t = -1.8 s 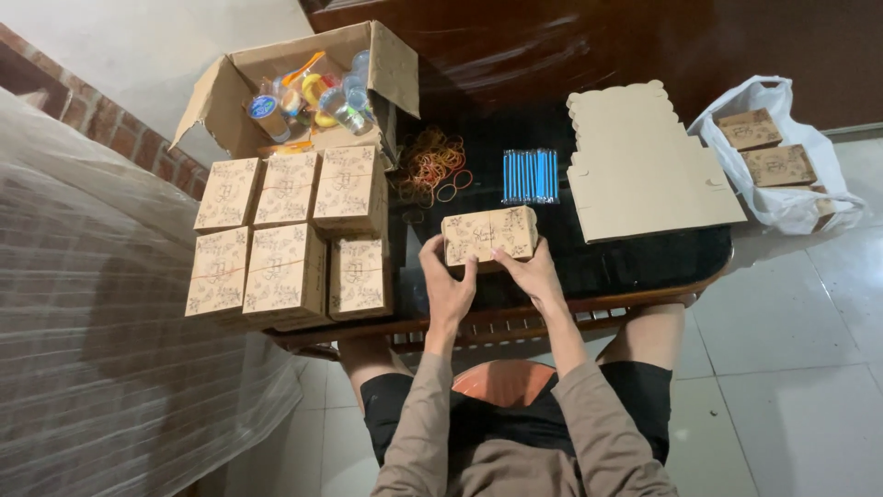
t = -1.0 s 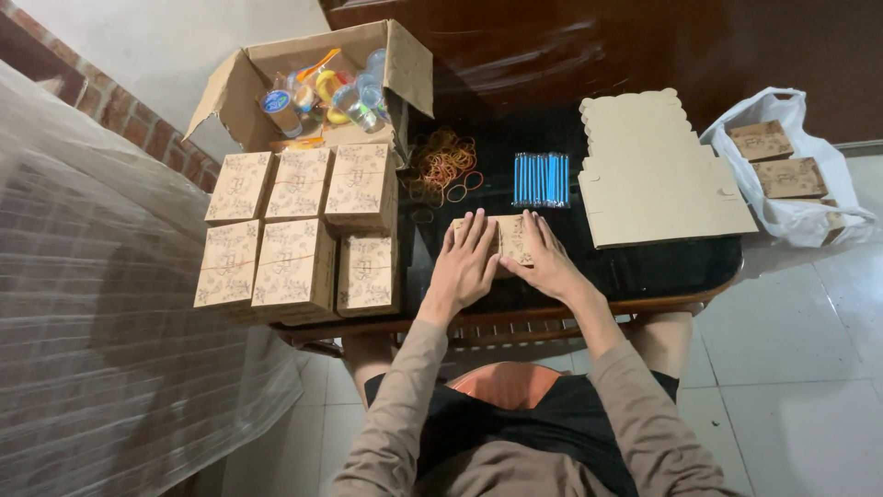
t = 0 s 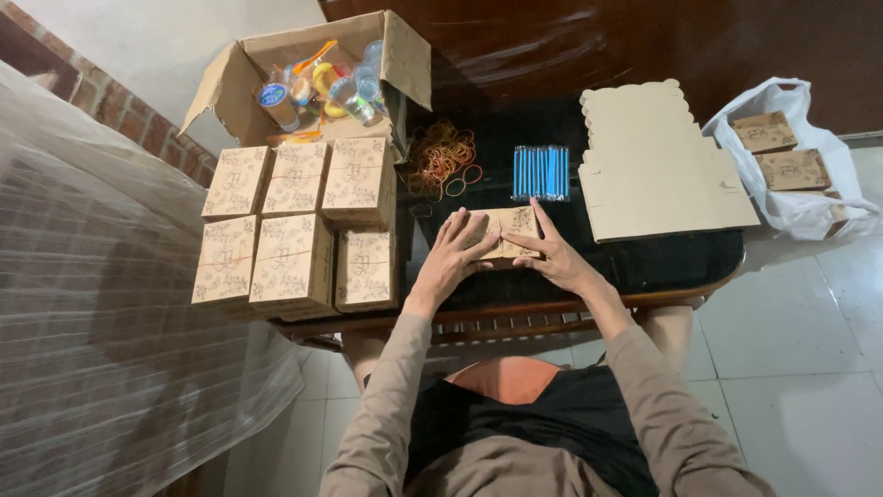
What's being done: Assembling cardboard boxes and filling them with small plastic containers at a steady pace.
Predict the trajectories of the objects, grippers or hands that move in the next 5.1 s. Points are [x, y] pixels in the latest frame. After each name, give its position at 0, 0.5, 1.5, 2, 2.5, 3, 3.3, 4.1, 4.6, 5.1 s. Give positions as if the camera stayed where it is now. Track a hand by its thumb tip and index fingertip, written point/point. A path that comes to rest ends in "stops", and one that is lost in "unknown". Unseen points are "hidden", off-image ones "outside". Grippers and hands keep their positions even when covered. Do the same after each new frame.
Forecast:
printed kraft box with rubber band: [501, 232] [501, 233] [499, 235] [496, 233] [495, 233] [494, 235] [494, 239] [500, 248] [501, 249] [470, 253]
left hand: [495, 267]/[501, 235] [488, 249]/[485, 219] [485, 258]/[468, 215] [484, 256]/[492, 245] [490, 265]/[492, 250] [493, 264]/[489, 247] [493, 270]/[485, 242] [486, 257]/[479, 237] [479, 258]/[471, 247] [452, 268]/[437, 245]
right hand: [511, 265]/[502, 238] [515, 253]/[505, 235] [510, 250]/[541, 228] [517, 259]/[515, 250] [516, 260]/[511, 251] [514, 251]/[539, 224] [495, 260]/[545, 236] [516, 255]/[525, 259] [516, 259]/[524, 262] [497, 259]/[497, 265]

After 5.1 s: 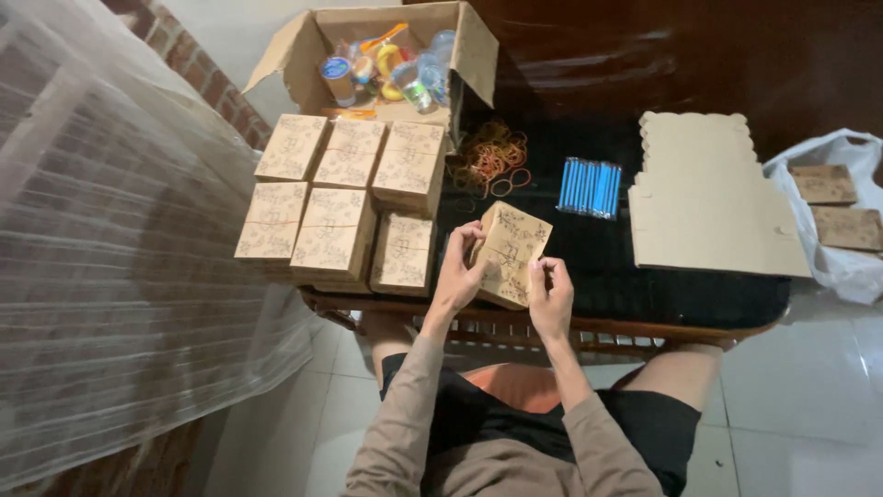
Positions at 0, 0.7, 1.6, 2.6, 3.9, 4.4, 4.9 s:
printed kraft box with rubber band: [509, 253] [390, 234] stops
scalloped cardboard box blank: [708, 197] [708, 197] [712, 197] [716, 198] [713, 196] [713, 196] [730, 183]
left hand: [493, 264]/[482, 239] [362, 243]/[360, 228] [500, 266]/[503, 257] [506, 251]/[502, 248] stops
right hand: [537, 264]/[535, 270] [412, 233]/[416, 237] [681, 265]/[696, 236] [696, 251]/[705, 262] [723, 244]/[722, 236] [710, 260]/[714, 240] [749, 240]/[739, 260]

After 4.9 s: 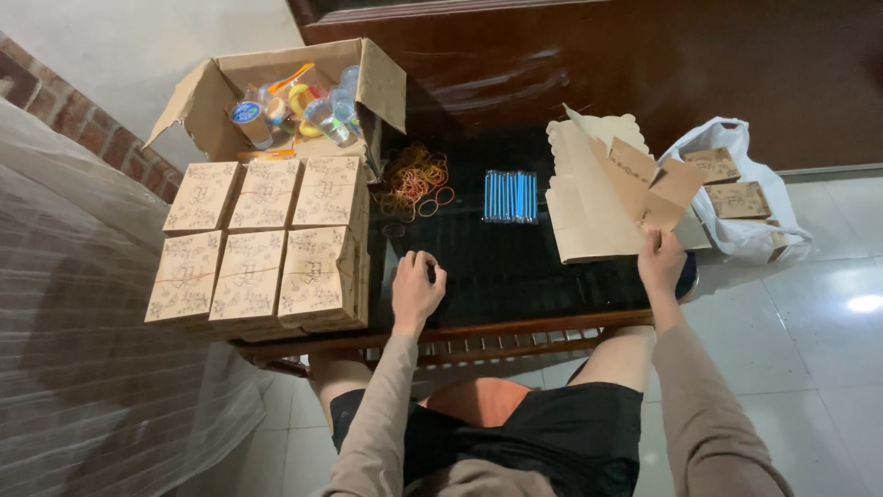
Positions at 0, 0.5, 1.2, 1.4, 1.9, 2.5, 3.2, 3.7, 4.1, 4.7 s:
scalloped cardboard box blank: [631, 177] [612, 178] [666, 144] [618, 151] [482, 226] [475, 229] [476, 249] stops
left hand: [438, 270]/[434, 268] [437, 270]/[433, 269] [435, 267]/[432, 267] [436, 267]/[431, 267] [411, 262]/[401, 244] [437, 279]/[454, 256] [426, 300]/[448, 276] [480, 364]/[494, 298] [468, 299]/[490, 268] [480, 289]/[482, 262]
right hand: [656, 224]/[652, 244] [639, 236]/[642, 214] [661, 210]/[664, 222] [622, 224]/[617, 235] [463, 302]/[487, 265] [449, 289]/[451, 261] [519, 300]/[528, 272] [510, 342]/[516, 286] [510, 290]/[522, 276] [468, 292]/[477, 266]

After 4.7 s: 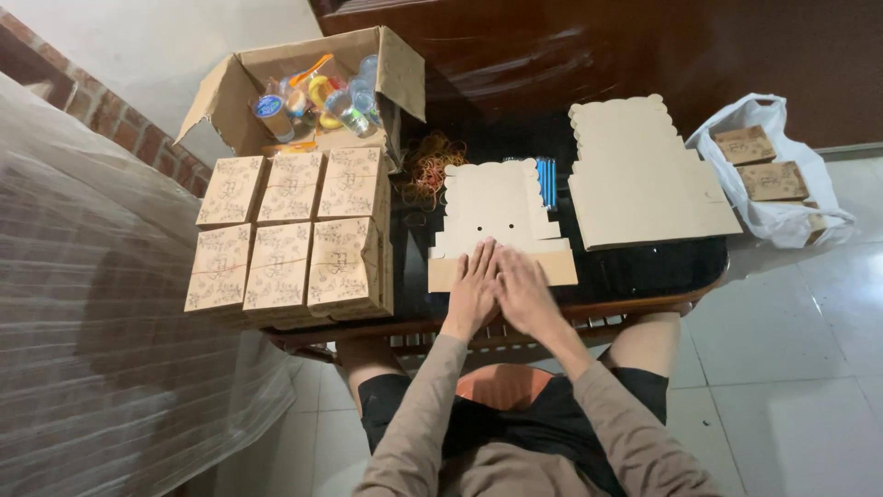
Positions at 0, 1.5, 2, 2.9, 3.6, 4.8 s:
scalloped cardboard box blank: [497, 239] [496, 258] [496, 252] [499, 239] stops
left hand: [499, 276]/[500, 249] [484, 351]/[461, 290] [446, 296]/[459, 286] [452, 270]/[458, 253] [459, 271]/[463, 250] [458, 267]/[438, 232]
right hand: [487, 280]/[495, 253] [524, 334]/[545, 277] [560, 291]/[548, 280] [462, 277]/[464, 250] [543, 258]/[553, 232] [503, 276]/[511, 223]

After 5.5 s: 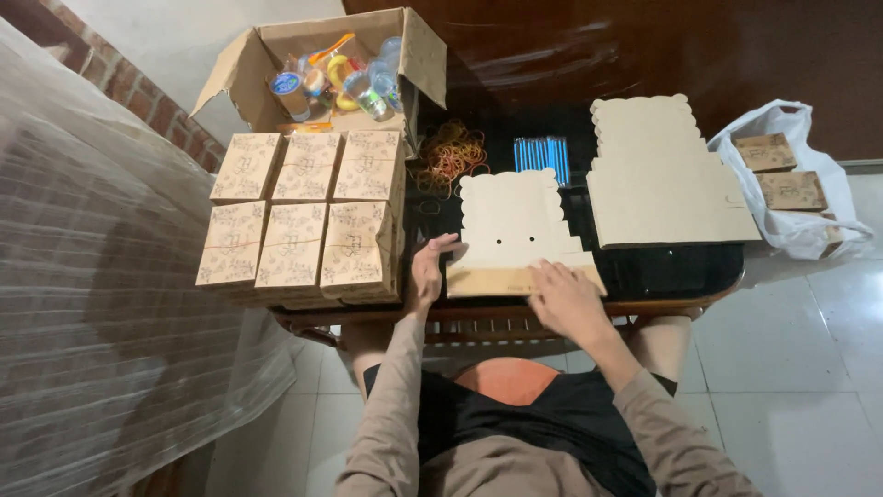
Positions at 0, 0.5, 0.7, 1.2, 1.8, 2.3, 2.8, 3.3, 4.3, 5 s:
left hand: [429, 241]/[460, 237] [452, 246]/[459, 230] [447, 244]/[456, 228] [481, 253]/[471, 229] [511, 248]/[501, 225] [509, 246]/[500, 224] [509, 248]/[499, 225] [513, 246]/[501, 223] [489, 190]/[470, 177] [500, 247]/[489, 222]
right hand: [531, 299]/[535, 276] [522, 282]/[533, 258] [532, 310]/[536, 295] [524, 325]/[541, 321] [518, 205]/[520, 181] [501, 197]/[499, 162] [498, 203]/[499, 176] [528, 200]/[548, 176] [526, 200]/[547, 176] [526, 199]/[537, 179]

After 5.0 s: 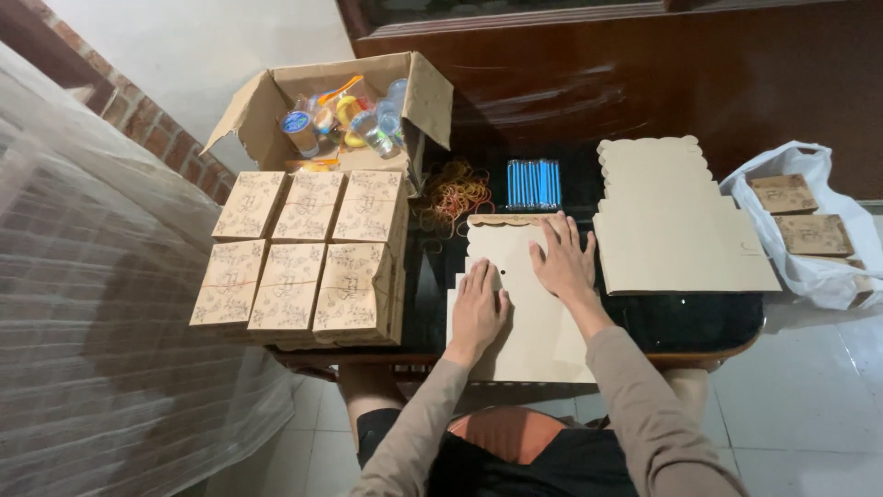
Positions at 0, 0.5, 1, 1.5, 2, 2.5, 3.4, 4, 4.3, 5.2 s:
scalloped cardboard box blank: [520, 294] [522, 292] [523, 293] [522, 292] [526, 311] [523, 309] [520, 308] [521, 311] stops
left hand: [503, 293]/[493, 266] [500, 291]/[498, 279] [500, 291]/[498, 280] [499, 290]/[499, 279] [508, 293]/[497, 284] [502, 295]/[496, 267] [493, 291]/[496, 263] [538, 288]/[542, 257] [491, 291]/[479, 261] [483, 293]/[474, 263]
right hand: [531, 243]/[542, 222] [530, 218]/[541, 217] [512, 221]/[516, 215] [506, 209]/[513, 209] [522, 260]/[523, 255] [510, 303]/[514, 289] [549, 280]/[554, 254] stops

